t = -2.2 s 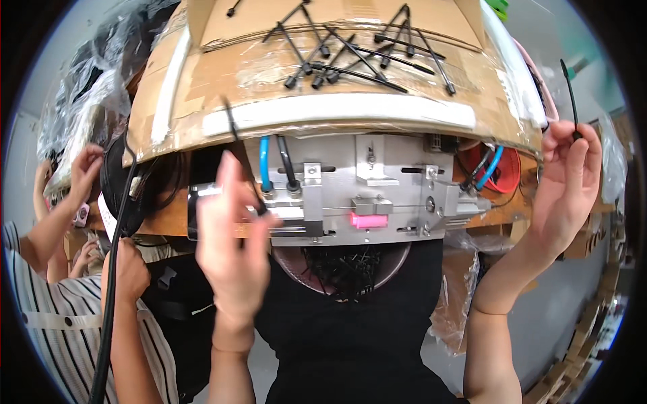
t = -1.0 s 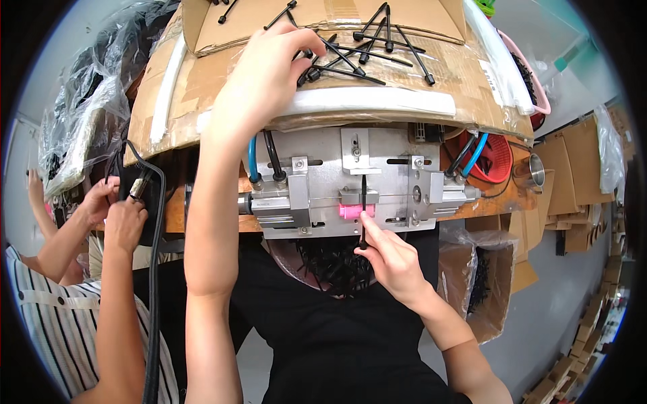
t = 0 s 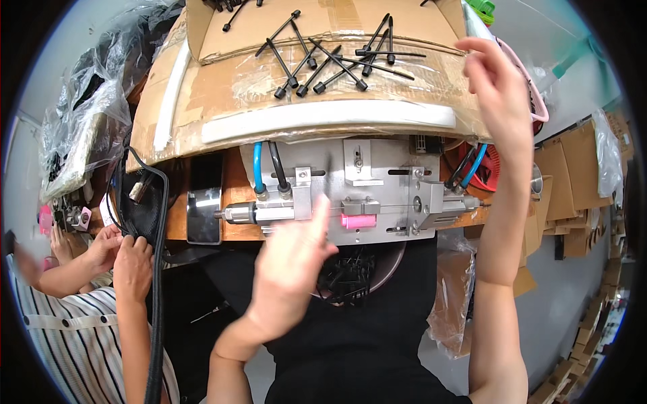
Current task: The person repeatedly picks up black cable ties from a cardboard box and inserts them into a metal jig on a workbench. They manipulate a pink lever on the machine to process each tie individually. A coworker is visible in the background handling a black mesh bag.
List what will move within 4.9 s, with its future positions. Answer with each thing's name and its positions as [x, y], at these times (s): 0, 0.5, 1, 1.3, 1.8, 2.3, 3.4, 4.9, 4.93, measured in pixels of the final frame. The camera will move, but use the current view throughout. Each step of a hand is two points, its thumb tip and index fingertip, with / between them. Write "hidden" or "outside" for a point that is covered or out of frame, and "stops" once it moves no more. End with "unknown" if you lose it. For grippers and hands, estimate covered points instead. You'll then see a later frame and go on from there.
black cable tie: [327, 190] [364, 214] hidden hidden hidden hidden hidden hidden hidden
black cable tie: [480, 80] [540, 104] [362, 220] [365, 219] hidden hidden hidden hidden hidden
black cable tie: [297, 70] [297, 70] [299, 64] [301, 70] [288, 77] [363, 213] hidden hidden hidden
black cable tie: [340, 65] [340, 65] [340, 65] [340, 65] [396, 13] [517, 111] [356, 233] hidden hidden
black cable tie: [282, 63] [282, 63] [282, 63] [282, 63] [282, 63] [282, 63] [283, 88] hidden hidden
black cable tie: [391, 54] [391, 54] [391, 54] [391, 54] [391, 54] [391, 54] [391, 54] [430, 217] [430, 215]
left hand: [325, 243]/[332, 196] [361, 254]/[366, 217] [288, 80]/[286, 62] [283, 80]/[281, 65] [279, 131]/[286, 117] [350, 260]/[363, 218] [283, 92]/[290, 81] [186, 216]/[170, 192] [162, 209]/[152, 190]
right hand: [464, 62]/[459, 45] [514, 158]/[522, 141] [358, 260]/[363, 223] [362, 253]/[368, 209] [404, 57]/[398, 47] [505, 153]/[510, 132] [381, 168]/[382, 137] [411, 252]/[427, 216] [412, 252]/[428, 215]

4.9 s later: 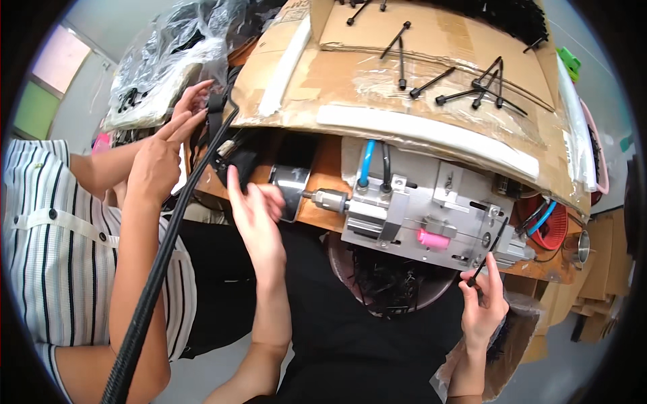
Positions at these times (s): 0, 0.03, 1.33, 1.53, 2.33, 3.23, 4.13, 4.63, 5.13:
black cable tie: [433, 82] [433, 82] [435, 75] [415, 68] [434, 232] hidden hidden hidden hidden
black cable tie: [502, 100] [502, 100] [477, 85] [474, 83] [598, 187] [431, 246] hidden hidden hidden
black cable tie: [463, 95] [463, 95] [463, 95] [463, 95] [463, 95] [463, 95] [473, 106] [399, 106] [432, 232]
black cable tie: [500, 84] [500, 84] [500, 84] [500, 84] [500, 84] [500, 84] [500, 84] [496, 106] [517, 117]
left hand: [270, 189]/[258, 162] [243, 176]/[236, 155] [409, 89]/[424, 81] [395, 102]/[409, 85] [407, 271]/[435, 235] [414, 174]/[427, 143] [456, 120]/[454, 111] [374, 157]/[394, 118] [417, 272]/[431, 237]
right hand: [463, 280]/[487, 249] [463, 281]/[489, 249] [477, 79]/[482, 69] [472, 78]/[470, 67] [574, 229]/[585, 212] [437, 275]/[453, 244] [529, 136]/[529, 127] [517, 137]/[498, 127] [509, 138]/[510, 129]

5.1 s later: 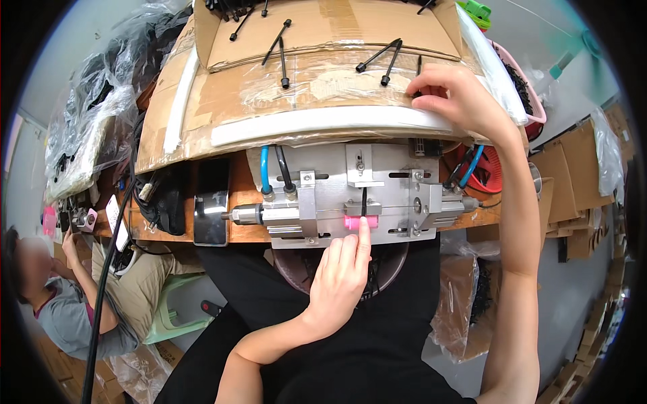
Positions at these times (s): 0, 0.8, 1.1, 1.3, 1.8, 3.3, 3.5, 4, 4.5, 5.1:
black cable tie: [364, 215] [366, 229] hidden hidden hidden hidden hidden hidden hidden hidden
black cable tie: [418, 79] [408, 223] [363, 222] [363, 222] hidden hidden hidden hidden hidden hidden
black cable tie: [283, 63] [283, 63] [292, 60] [286, 60] [364, 215] hidden hidden hidden hidden hidden
black cable tie: [276, 41] [276, 41] [276, 41] [276, 41] [276, 41] hidden [365, 215] [364, 215] hidden hidden
black cable tie: [378, 55] [378, 55] [378, 55] [378, 55] [378, 55] [486, 48] [505, 101] [407, 212] [365, 222] hidden
black cable tie: [392, 63] [392, 63] [392, 63] [392, 63] [392, 63] [392, 63] [392, 63] [392, 63] [392, 63] [338, 204]
left hand: [362, 258]/[363, 221] [297, 100]/[294, 69] [292, 85]/[292, 76] [285, 97]/[285, 80] [356, 259]/[366, 217] [335, 242]/[335, 201] [362, 259]/[365, 220] [362, 260]/[360, 217] [349, 241]/[353, 190] [341, 246]/[348, 202]
right hand: [418, 102]/[418, 93] [391, 263]/[408, 244] [361, 258]/[362, 225] [359, 259]/[360, 223] [397, 265]/[431, 213] [495, 71]/[487, 58] [520, 140]/[513, 118] [390, 254]/[402, 224] [358, 261]/[365, 220] [483, 156]/[483, 144]

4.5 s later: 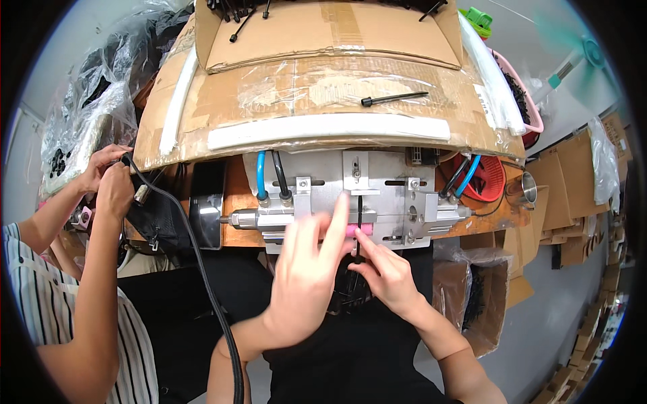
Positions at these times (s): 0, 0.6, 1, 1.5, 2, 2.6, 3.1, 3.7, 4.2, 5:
black cable tie: [394, 98] [333, 211] [358, 219] hidden hidden hidden hidden hidden hidden hidden
bunch of black cable ties: hidden hidden hidden hidden hidden outside outside outside [338, 6] [332, 58]
left hand: [343, 248]/[348, 198] [334, 253]/[342, 210] [349, 264]/[357, 224] [346, 268]/[347, 223] [323, 233]/[326, 199] [328, 229]/[341, 195] [324, 220]/[335, 190] [312, 220]/[325, 195] [269, 93]/[248, 61] [236, 81]/[236, 56]
right hand: [351, 266]/[358, 227] [479, 166]/[480, 154] [489, 186]/[487, 179] [424, 37]/[431, 18] outside outside outside outside [344, 23]/[334, 13] [426, 84]/[423, 59]

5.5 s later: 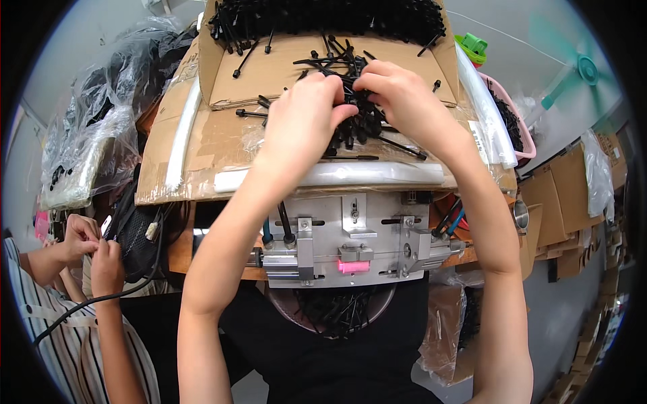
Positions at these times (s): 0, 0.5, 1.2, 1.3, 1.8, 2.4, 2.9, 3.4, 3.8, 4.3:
black cable tie: hidden [296, 88] [297, 128] [286, 144] [350, 265] [361, 254] [349, 282] hidden hidden hidden
black cable tie: hidden [439, 77] [483, 111] [498, 133] [522, 200] [515, 214] [413, 262] [356, 263] [356, 267] hidden
left hand: [344, 106]/[333, 95] [278, 89]/[298, 80] [291, 171]/[294, 138] [288, 197]/[282, 164] [344, 310]/[350, 274] [349, 297]/[357, 259] [334, 303]/[335, 263] [302, 288]/[294, 247] [285, 237]/[295, 208] [295, 171]/[299, 162]
right hand: [372, 99]/[360, 84] [454, 96]/[450, 83] [479, 144]/[478, 132] [490, 157]/[491, 145] [508, 233]/[516, 215] [499, 247]/[509, 231] [403, 288]/[418, 265] [351, 295]/[354, 262] [365, 295]/[364, 259] [371, 91]/[369, 80]

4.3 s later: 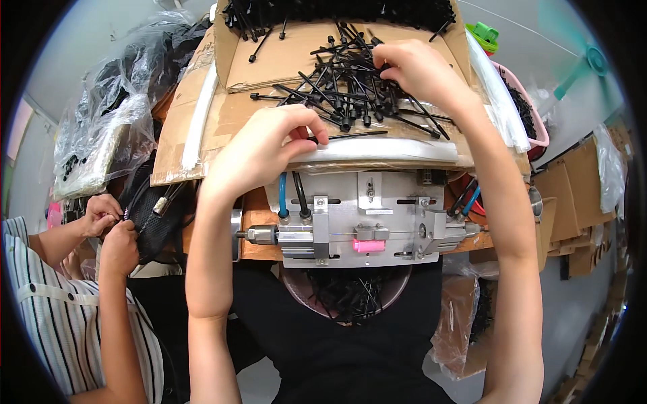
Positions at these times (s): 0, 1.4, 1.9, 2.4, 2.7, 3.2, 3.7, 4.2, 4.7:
black cable tie: [384, 67] [374, 251] hidden hidden hidden hidden hidden hidden hidden
black cable tie: hidden hidden hidden hidden hidden [295, 22] [301, 94] [292, 110] [367, 238]
black cable tie: hidden hidden hidden hidden hidden hidden [383, 22] [436, 31] [523, 95]
left hand: [310, 148]/[314, 139] [349, 281]/[346, 234] [274, 214]/[278, 185] [256, 129]/[259, 118] [300, 92]/[303, 84] [244, 3]/[266, 11] [279, 124]/[282, 109] [288, 150]/[285, 130] [362, 281]/[370, 244]
right hand: [383, 73]/[382, 62] [372, 280]/[375, 247] [541, 205]/[547, 198] [423, 102]/[426, 90] [354, 110]/[359, 100] [346, 101]/[337, 96] [407, 8]/outside outside [563, 130]/[542, 102]

